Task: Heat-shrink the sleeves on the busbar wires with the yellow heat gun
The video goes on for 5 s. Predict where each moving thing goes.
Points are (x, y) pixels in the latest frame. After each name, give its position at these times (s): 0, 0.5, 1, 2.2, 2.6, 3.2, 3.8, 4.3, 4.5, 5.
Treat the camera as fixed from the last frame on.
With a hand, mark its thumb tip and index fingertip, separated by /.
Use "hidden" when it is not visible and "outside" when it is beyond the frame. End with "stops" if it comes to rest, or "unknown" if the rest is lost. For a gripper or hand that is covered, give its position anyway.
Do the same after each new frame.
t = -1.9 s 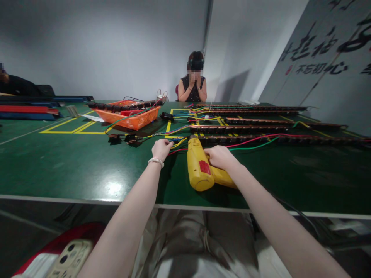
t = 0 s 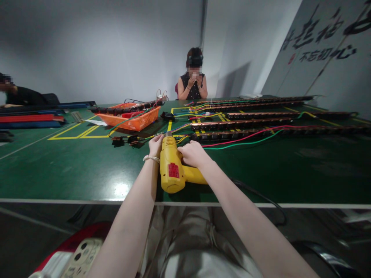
yellow heat gun: (173, 167) (173, 166) (176, 165) (176, 166) (176, 166) (185, 163) (188, 165) (173, 164) (174, 164) (182, 163)
right hand: (183, 156)/(181, 154) (183, 156)/(181, 154) (186, 157)/(184, 155) (186, 154)/(185, 153) (186, 155)/(184, 154) (194, 155)/(193, 154) (197, 155)/(195, 154) (185, 155)/(183, 154) (185, 155)/(183, 154) (193, 156)/(192, 154)

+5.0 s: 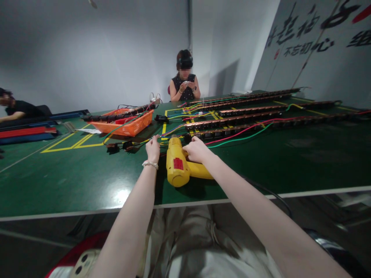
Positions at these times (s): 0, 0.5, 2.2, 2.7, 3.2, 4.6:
yellow heat gun: (178, 164) (183, 162) (189, 162) (186, 162) (172, 165) (169, 166)
right hand: (188, 156)/(187, 154) (191, 153)/(190, 152) (195, 154)/(194, 155) (193, 153)/(192, 153) (181, 155)/(180, 154) (179, 154)/(178, 154)

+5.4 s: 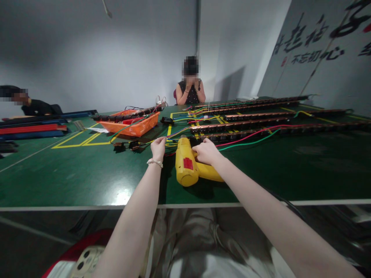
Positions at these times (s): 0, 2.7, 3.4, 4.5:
yellow heat gun: (187, 163) (185, 166) (174, 168) (187, 164)
right hand: (196, 156)/(195, 155) (194, 157)/(192, 156) (185, 159)/(184, 158) (196, 156)/(195, 155)

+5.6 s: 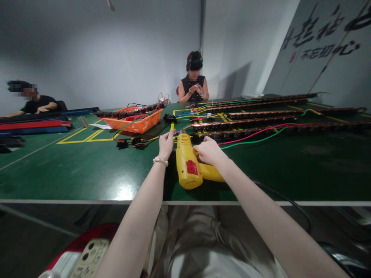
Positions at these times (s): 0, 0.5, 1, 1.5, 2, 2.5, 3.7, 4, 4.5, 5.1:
yellow heat gun: (190, 164) (188, 162) (183, 164) (180, 165) (190, 172) (213, 186) (205, 172) (201, 168) stops
long black busbar with trailing red and green wires: (275, 131) (277, 131) (275, 130) (274, 132) (262, 132) (261, 131) (273, 127) (278, 130) stops
shorter copper and black busbar with colored leads: (245, 124) (245, 124) (245, 124) (245, 124) (245, 124) (245, 124) (245, 124) (245, 124) (243, 123) (233, 106)
left hand: (174, 129)/(177, 130) (176, 131)/(176, 129) (168, 128)/(173, 130) (164, 129)/(171, 133) (169, 135)/(172, 137) (180, 137)/(181, 136) (188, 127)/(186, 130) (199, 123)/(196, 123) (208, 127)/(204, 125) (193, 111)/(198, 102)
right hand: (198, 153)/(197, 153) (197, 155)/(197, 155) (193, 154)/(192, 153) (189, 156)/(188, 155) (198, 160)/(196, 160) (214, 167)/(212, 167) (216, 171)/(216, 170) stops

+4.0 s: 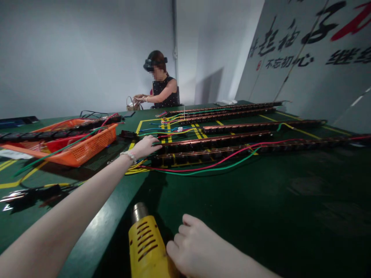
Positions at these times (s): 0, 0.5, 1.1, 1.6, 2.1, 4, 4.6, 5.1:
yellow heat gun: (150, 253) (146, 246) (151, 250) (160, 267) outside (202, 250) (180, 249) (116, 272)
shorter copper and black busbar with colored leads: (216, 144) (217, 143) (198, 134) (237, 182) (264, 194) (283, 243) (282, 232) (283, 227)
left hand: (162, 146)/(160, 144) (175, 150)/(171, 146) (140, 141)/(144, 127) (142, 189)/(148, 172) (185, 196)/(184, 175) (87, 213)/(81, 222) (93, 193)/(93, 202) (91, 194)/(89, 206)
right hand: (173, 258)/(175, 253) (171, 259)/(177, 255) (173, 257)/(178, 254) (176, 256)/(175, 254) (179, 268)/(179, 267) (200, 261)/(184, 244) (174, 254)/(166, 247) (116, 274)/(111, 263)

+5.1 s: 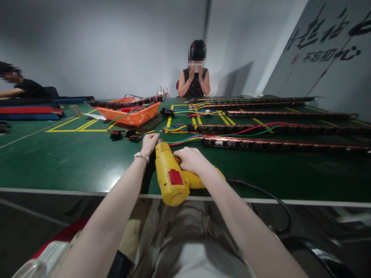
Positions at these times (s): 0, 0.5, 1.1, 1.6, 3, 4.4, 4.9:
yellow heat gun: (173, 175) (172, 174) (180, 177) (180, 177) (171, 166) (202, 155) (199, 158)
shorter copper and black busbar with colored leads: (278, 145) (276, 147) (275, 145) (260, 134) (261, 133) (260, 135) (258, 135)
right hand: (182, 163)/(177, 162) (181, 167)/(182, 162) (216, 137)/(240, 139) (208, 137)/(212, 133) (177, 157)/(177, 160) (208, 151)/(201, 149) (205, 154)/(198, 151)

